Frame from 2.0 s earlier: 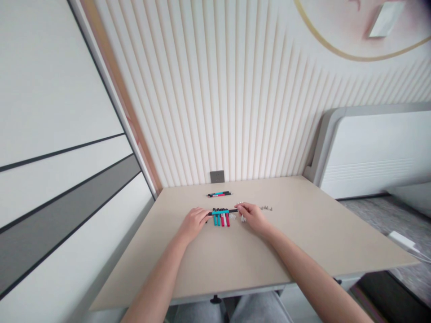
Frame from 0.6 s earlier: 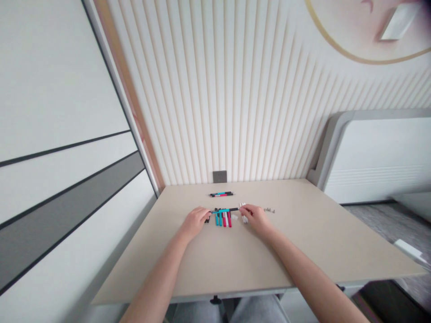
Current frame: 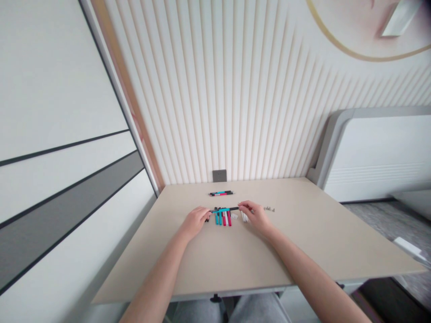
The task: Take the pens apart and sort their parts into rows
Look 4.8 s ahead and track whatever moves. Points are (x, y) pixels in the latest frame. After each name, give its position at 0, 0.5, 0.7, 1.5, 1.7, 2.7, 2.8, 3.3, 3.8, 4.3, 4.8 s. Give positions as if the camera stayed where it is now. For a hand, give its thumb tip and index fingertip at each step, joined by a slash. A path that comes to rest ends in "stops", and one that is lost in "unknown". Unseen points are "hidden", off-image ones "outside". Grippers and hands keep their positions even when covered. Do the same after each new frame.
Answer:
teal pen barrel: (222, 210) (221, 209) (221, 209) (221, 210) (221, 210) (226, 216) (225, 215) (225, 215) (226, 216) (227, 219) (222, 211)
black pen grip: (234, 208) (233, 206) (233, 207) (234, 207) (233, 208) (238, 216) (239, 215) (239, 214) (240, 216) (241, 220) (247, 220)
left hand: (209, 212)/(209, 220) (209, 212)/(209, 220) (209, 212)/(209, 220) (209, 212)/(208, 220) (209, 213)/(209, 220) (215, 218)/(211, 225) (215, 217)/(212, 223) (214, 215)/(213, 221) (214, 217)/(213, 222) (216, 218)/(215, 221) (210, 213)/(212, 216)
right hand: (242, 208)/(239, 207) (253, 199)/(250, 199) (266, 201)/(263, 198) (268, 212)/(263, 206) (265, 210)/(262, 205) (238, 218)/(238, 218) (238, 218)/(237, 214) (239, 217)/(237, 216) (239, 218)/(238, 213) (238, 221)/(236, 219) (242, 217)/(241, 222)

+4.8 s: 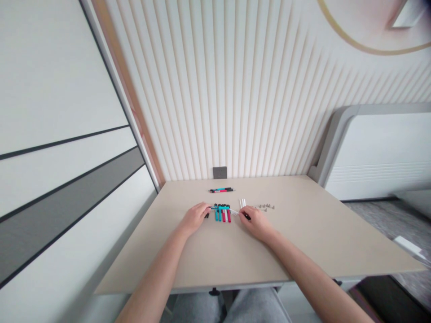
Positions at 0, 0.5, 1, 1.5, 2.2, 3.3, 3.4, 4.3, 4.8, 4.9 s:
teal pen barrel: (222, 207) (223, 211) (227, 220) (224, 215) (206, 212) (213, 215) stops
black pen grip: (246, 216) (243, 228) stops
white ink refill: (235, 212) (230, 225) stops
left hand: (209, 209)/(211, 212) (212, 212)/(212, 217) (219, 218)/(220, 220) (214, 209)/(216, 210) (206, 202)/(209, 201) (213, 208)/(216, 205) (212, 208)/(214, 208) (217, 223)/(218, 216) (215, 220)/(217, 213) (215, 220)/(216, 212)
right hand: (242, 213)/(240, 218) (237, 228)/(239, 228) (234, 226)/(233, 225) (236, 222)/(236, 224) (238, 219)/(237, 222) (239, 219)/(239, 222) (240, 220)/(239, 221) (239, 223)/(238, 224) (242, 214)/(237, 214) (243, 213)/(238, 214)

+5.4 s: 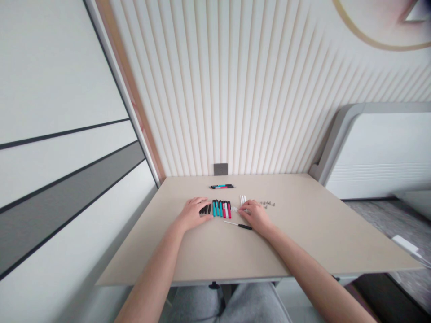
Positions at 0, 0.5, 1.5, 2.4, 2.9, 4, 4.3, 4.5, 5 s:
white ink refill: (231, 223) (231, 223) (230, 225) (227, 213) (223, 209) (247, 199) (242, 202) (242, 203) (246, 203)
left hand: (211, 217)/(213, 203) (211, 215)/(213, 204) (209, 213)/(211, 205) (217, 209)/(218, 211) (212, 206)/(213, 211) (236, 232)/(239, 228) (237, 233)/(237, 231) (236, 230)/(237, 231) (235, 229)/(237, 231)
right hand: (240, 211)/(239, 213) (240, 213)/(240, 213) (236, 226)/(237, 228) (237, 218)/(236, 221) (236, 222)/(235, 221) (251, 206)/(253, 213) stops

